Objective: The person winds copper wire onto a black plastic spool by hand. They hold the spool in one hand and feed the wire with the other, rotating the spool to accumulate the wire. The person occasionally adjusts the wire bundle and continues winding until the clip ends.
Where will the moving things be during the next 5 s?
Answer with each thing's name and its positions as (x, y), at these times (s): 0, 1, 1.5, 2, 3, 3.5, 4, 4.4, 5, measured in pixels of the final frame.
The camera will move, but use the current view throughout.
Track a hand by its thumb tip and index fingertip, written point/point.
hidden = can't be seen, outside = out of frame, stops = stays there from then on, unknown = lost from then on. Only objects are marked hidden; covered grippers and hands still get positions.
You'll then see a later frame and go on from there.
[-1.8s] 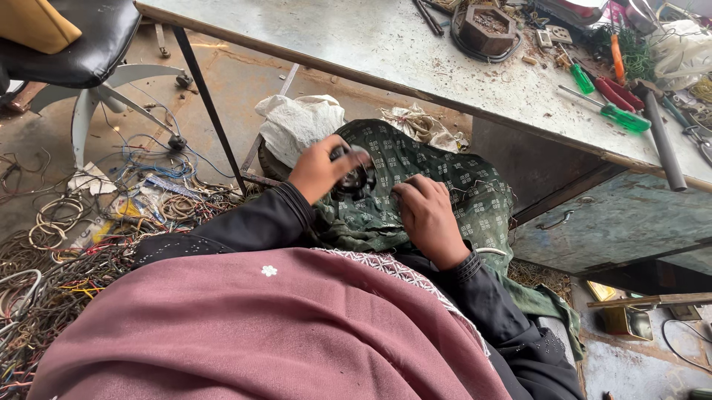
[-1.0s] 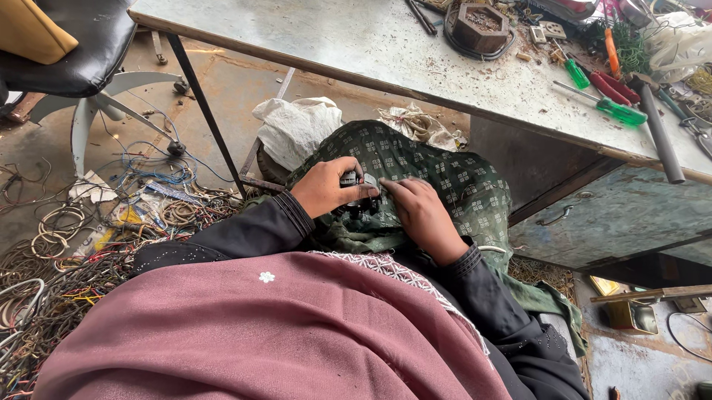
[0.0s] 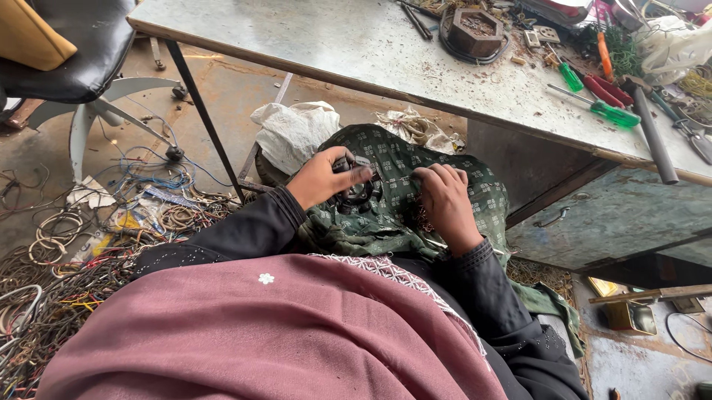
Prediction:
black plastic spool: (355, 183) (357, 198) (346, 171) (362, 184) (359, 194) (350, 169) (345, 178) (350, 180) (361, 197)
left hand: (369, 175)/(353, 168) (374, 205)/(356, 188) (359, 161)/(349, 161) (376, 195)/(363, 176) (373, 208)/(354, 187) (367, 180)/(343, 156) (351, 162)/(345, 165) (365, 178)/(344, 166) (375, 207)/(358, 185)
right hand: (422, 186)/(415, 172) (403, 201)/(395, 187) (416, 184)/(410, 173) (415, 180)/(412, 174) (420, 186)/(416, 174) (408, 194)/(402, 180) (433, 173)/(431, 165) (395, 194)/(385, 167) (401, 207)/(388, 187)

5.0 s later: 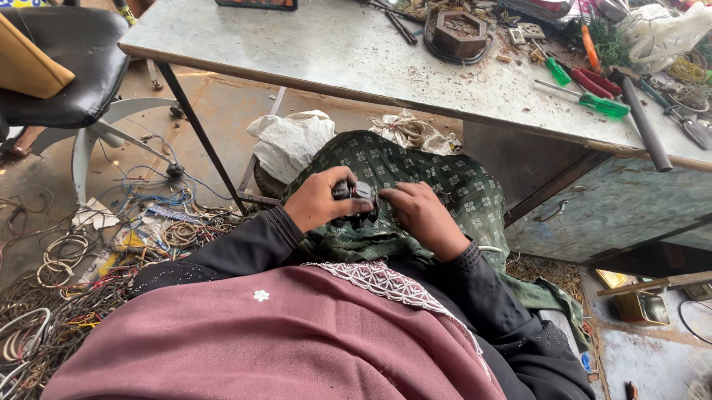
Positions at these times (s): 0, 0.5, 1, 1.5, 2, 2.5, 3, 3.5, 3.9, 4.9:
black plastic spool: (356, 201) (357, 202) (344, 165) (338, 183) (337, 164) (335, 179) (320, 169) (308, 183) (308, 207) (343, 202)
copper wire bundle: hidden hidden hidden hidden hidden (421, 211) (439, 195) (439, 195) (439, 195) hidden
left hand: (370, 210)/(353, 189) (368, 194)/(360, 194) (359, 169)/(335, 154) (353, 194)/(333, 172) (351, 173)/(327, 150) (346, 180)/(333, 169) (332, 165)/(317, 165) (313, 169)/(304, 168) (308, 189)/(302, 192) (354, 207)/(338, 193)
right hand: (397, 209)/(383, 190) (405, 199)/(392, 179) (403, 202)/(389, 185) (413, 198)/(399, 183) (405, 205)/(392, 189) (426, 181)/(421, 171) (320, 274)/(308, 239) (210, 390)/(190, 382) (231, 363)/(209, 356) (387, 215)/(370, 182)

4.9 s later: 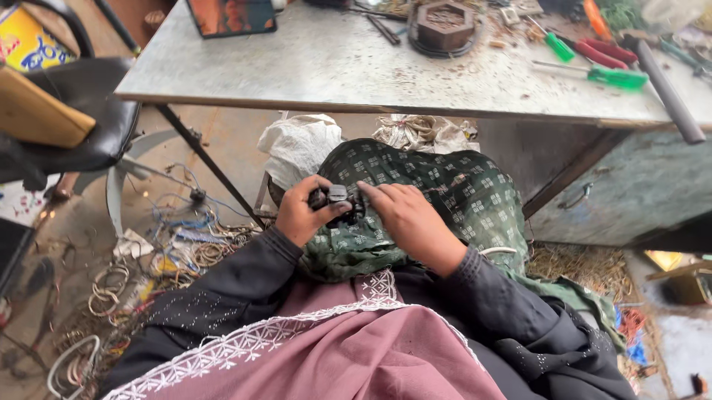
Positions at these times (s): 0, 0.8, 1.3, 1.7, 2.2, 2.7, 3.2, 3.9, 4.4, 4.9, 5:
black plastic spool: (338, 203) (354, 210) (336, 168) (333, 174) (336, 183) (344, 192) (350, 191) (338, 184) (333, 202) (343, 206) (343, 206)
left hand: (349, 207)/(333, 194) (366, 228)/(356, 201) (350, 170)/(330, 158) (349, 184)/(328, 166) (348, 182)/(334, 171) (359, 199)/(346, 186) (364, 201)/(344, 179) (353, 194)/(334, 171) (345, 192)/(340, 188) (358, 211)/(347, 198) (358, 215)/(348, 202)
right hand: (382, 214)/(363, 181) (400, 213)/(384, 195) (402, 198)/(391, 183) (408, 196)/(395, 178) (423, 178)/(411, 166) (391, 200)/(381, 188) (388, 203)/(382, 194) (402, 190)/(396, 179) (422, 171)/(421, 161) (384, 213)/(367, 195) (384, 215)/(375, 203)

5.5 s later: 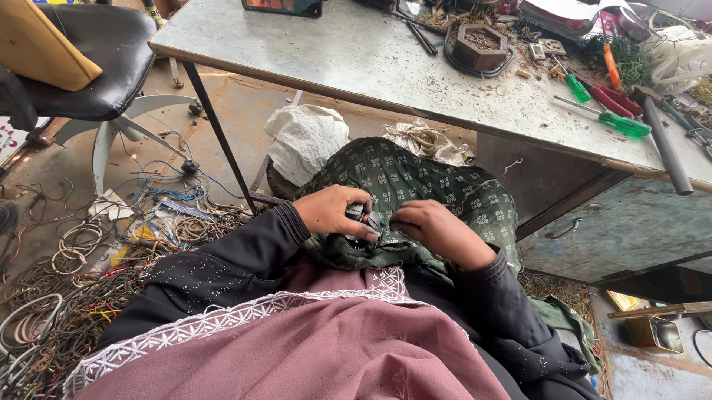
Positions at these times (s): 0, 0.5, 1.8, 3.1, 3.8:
black plastic spool: (363, 220) (364, 211) (327, 205) (335, 210) (346, 208)
left hand: (372, 242)/(363, 221) (378, 220)/(362, 200) (333, 216)/(326, 195) (345, 217)/(333, 196) (358, 218)/(346, 196)
right hand: (399, 232)/(393, 221) (397, 216)/(394, 208) (403, 217)/(401, 204) (394, 226)/(397, 210) (394, 222)/(389, 195)

